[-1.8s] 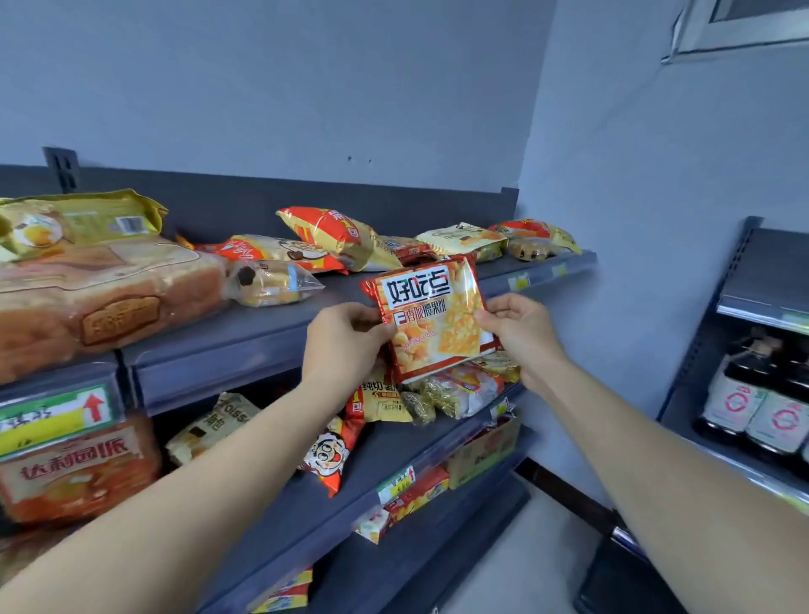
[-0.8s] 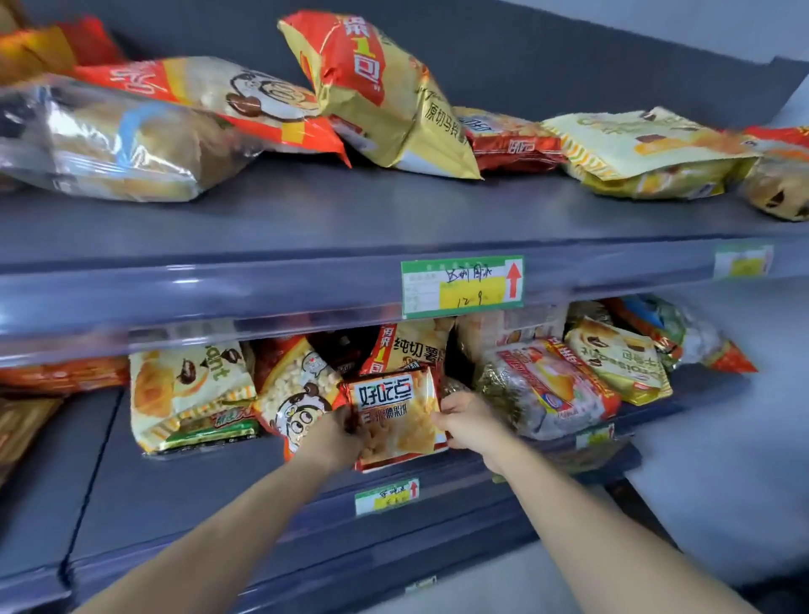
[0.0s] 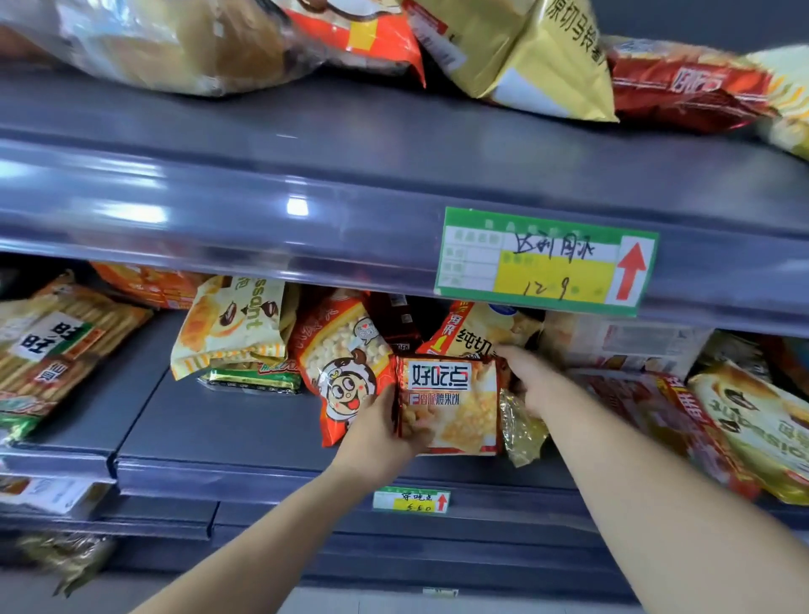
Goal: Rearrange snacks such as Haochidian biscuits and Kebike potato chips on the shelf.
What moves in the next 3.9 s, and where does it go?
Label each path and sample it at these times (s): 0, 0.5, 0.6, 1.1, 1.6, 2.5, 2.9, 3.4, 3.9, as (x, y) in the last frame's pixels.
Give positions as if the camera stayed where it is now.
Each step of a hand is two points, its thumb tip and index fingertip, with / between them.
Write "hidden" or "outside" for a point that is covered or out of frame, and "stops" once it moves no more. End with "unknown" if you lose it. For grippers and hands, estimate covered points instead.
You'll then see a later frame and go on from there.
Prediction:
red Haochidian biscuit pack: (449, 405) (452, 413) (450, 409) (444, 423) (444, 423) hidden hidden hidden hidden
yellow Kebike potato chip bag: (484, 333) (467, 326) (476, 314) (419, 330) (251, 403) outside outside outside outside
left hand: (436, 432)/(417, 396) (440, 433)/(427, 401) (442, 433)/(429, 404) (356, 320)/(327, 328) (201, 422)/(188, 413) outside unknown
right hand: (488, 344)/(486, 361) (478, 324)/(505, 331) (490, 307)/(511, 312) (437, 313)/(469, 315) (286, 374)/(293, 376) outside outside outside outside

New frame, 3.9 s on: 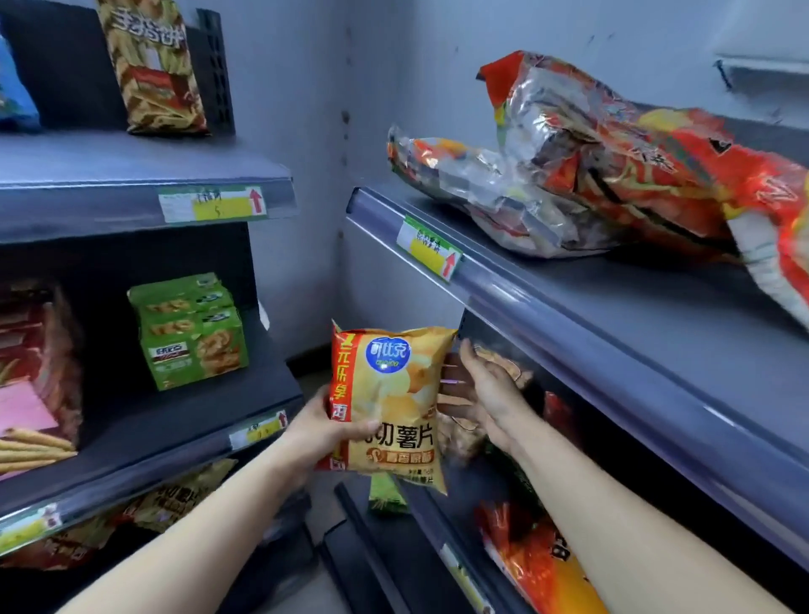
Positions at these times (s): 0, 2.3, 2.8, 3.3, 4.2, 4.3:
yellow Kebike potato chip bag: (389, 403) (464, 388) (455, 382) (455, 382) hidden hidden
small clear packet of milk toast: (385, 379) (385, 379) (520, 421) outside hidden hidden
left hand: (388, 431)/(360, 395) (434, 391)/(435, 360) (500, 407)/(494, 402) (601, 544)/(610, 555) unknown

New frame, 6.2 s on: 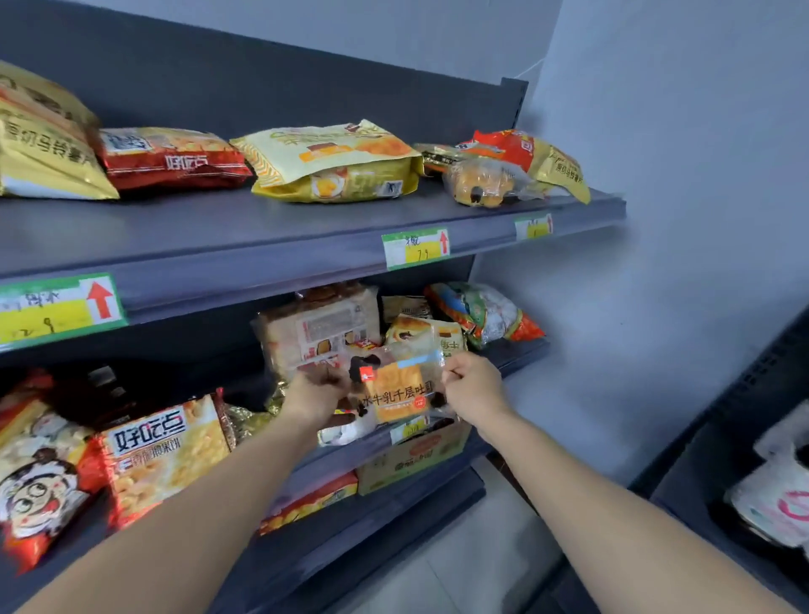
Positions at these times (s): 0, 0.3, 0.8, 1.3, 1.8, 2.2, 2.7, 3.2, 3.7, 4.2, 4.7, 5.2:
small clear packet of milk toast: (398, 386) (432, 372) (420, 364) (397, 378) (382, 387) (367, 384) hidden hidden hidden hidden hidden hidden
pink and red Daliyuan pie bag with gold top: (344, 403) (353, 393) (345, 391) (317, 354) (340, 367) (339, 361) (350, 404) (286, 529) outside hidden hidden outside
yellow Kebike potato chip bag: (44, 137) (44, 137) (44, 137) (44, 137) (44, 137) (44, 137) (44, 137) (44, 137) (44, 137) (44, 137) (34, 124) (76, 48)
left hand: (344, 385)/(347, 383) (348, 397)/(302, 389) (308, 386)/(313, 389) (269, 334)/(269, 327) (281, 344)/(295, 337) (272, 332)/(281, 325) (292, 347)/(303, 348) (141, 463)/(163, 465) outside unknown
right hand: (453, 375)/(437, 376) (476, 365)/(463, 369) (457, 343)/(446, 342) (432, 366)/(423, 367) (406, 362)/(405, 370) (384, 357)/(383, 369) (374, 382)/(338, 354) (299, 459)/(266, 386) outside/(43, 457) outside (50, 167)/(76, 147) (148, 73)/(151, 90)

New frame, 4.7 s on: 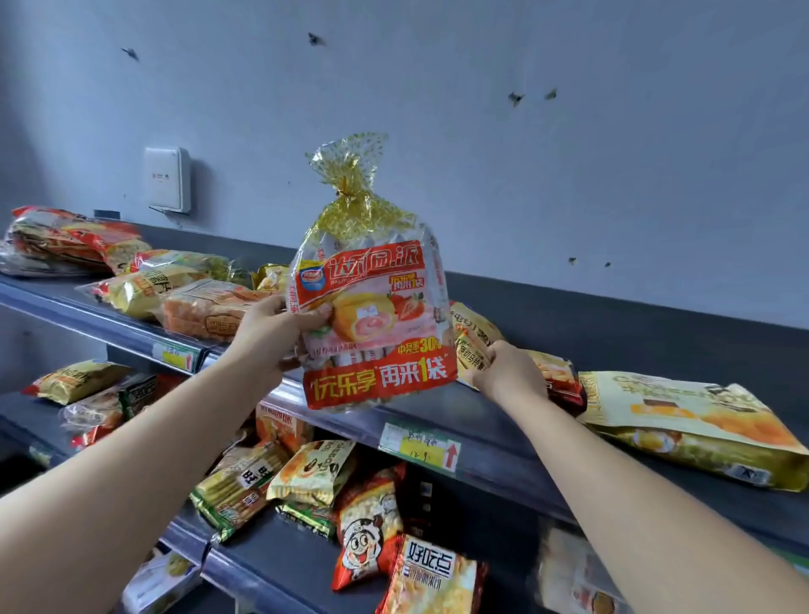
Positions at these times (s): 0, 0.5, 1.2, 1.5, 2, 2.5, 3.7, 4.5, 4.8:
pink and red Daliyuan pie bag with gold top: (370, 308) (403, 304) (460, 334) (459, 340) stops
yellow Kebike potato chip bag: (473, 339) (507, 303) (555, 238) (511, 243) (398, 277) (281, 326) outside outside (17, 367)
left hand: (333, 308)/(322, 303) (368, 298)/(359, 297) (449, 312)/(419, 294) (451, 303)/(422, 285) (397, 270)/(396, 280) (253, 324)/(254, 306) outside outside (4, 378)/outside
right hand: (467, 371)/(483, 361) (538, 328)/(535, 338) (581, 269)/(584, 288) (542, 276)/(550, 291) (459, 305)/(462, 302) (330, 259)/(326, 267) outside (44, 348)/(44, 347) (60, 360)/(69, 357)

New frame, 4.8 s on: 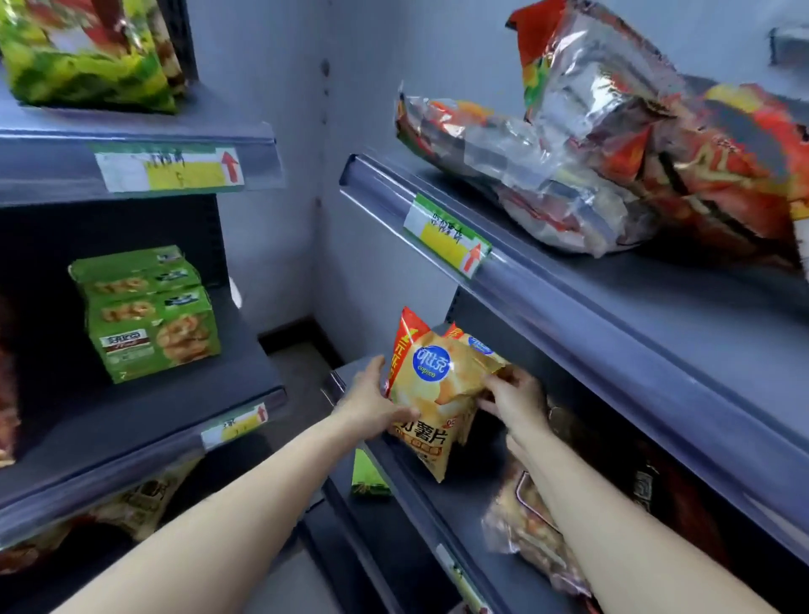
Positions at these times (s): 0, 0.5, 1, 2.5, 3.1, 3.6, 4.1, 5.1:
yellow Kebike potato chip bag: (434, 390) (434, 392) (438, 379) (436, 351) stops
clear Sachima pack with purple label: (537, 509) (537, 509) (537, 509) outside outside hidden hidden hidden
left hand: (420, 414)/(391, 366) (426, 418)/(394, 367) (423, 404)/(396, 340) (564, 440)/(560, 434) unknown
right hand: (480, 377)/(483, 366) (466, 421)/(459, 419) (509, 393)/(508, 399) (678, 578)/(685, 594) unknown

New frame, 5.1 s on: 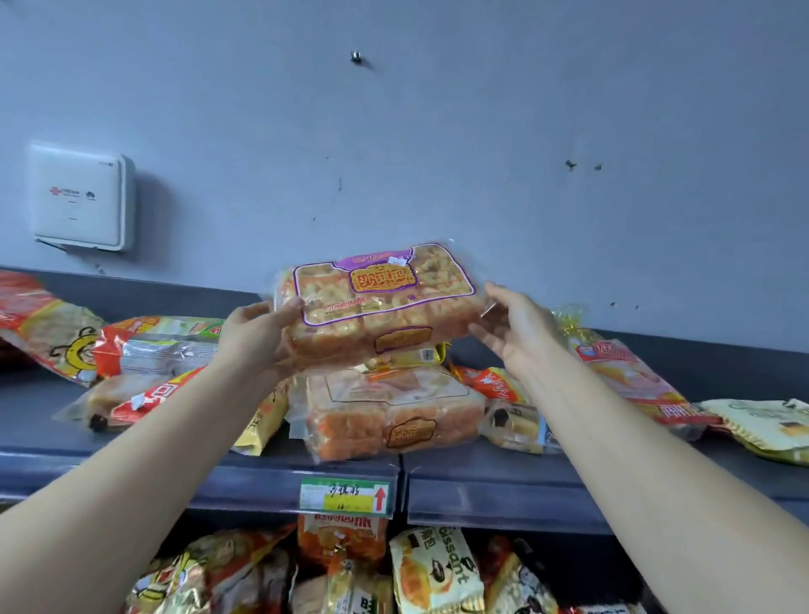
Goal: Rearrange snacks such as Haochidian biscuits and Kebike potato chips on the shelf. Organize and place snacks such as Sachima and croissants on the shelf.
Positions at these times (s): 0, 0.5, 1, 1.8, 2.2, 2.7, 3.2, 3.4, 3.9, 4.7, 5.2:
clear Sachima pack with purple label: (383, 301) (348, 296) (366, 347) (392, 363) (392, 363) (392, 363) (392, 363) (392, 363) (392, 363) hidden hidden
cream and gold croissant bag: (407, 358) (395, 353) (454, 331) (462, 258) (420, 304) (433, 385) (660, 527) (793, 587) outside outside outside
left hand: (302, 300)/(286, 305) (275, 296)/(278, 301) (310, 317)/(283, 317) (379, 280)/(354, 285) (355, 275)/(355, 289) (361, 335)/(352, 342) (469, 487)/(468, 468) (577, 526)/(573, 494) outside (781, 377)/(794, 379) outside/(761, 371)
right hand: (481, 285)/(484, 295) (428, 340)/(445, 323) (462, 335)/(461, 337) (528, 236)/(533, 232) (507, 298)/(511, 283) (501, 299)/(497, 302) (679, 397)/(699, 383) outside outside outside outside

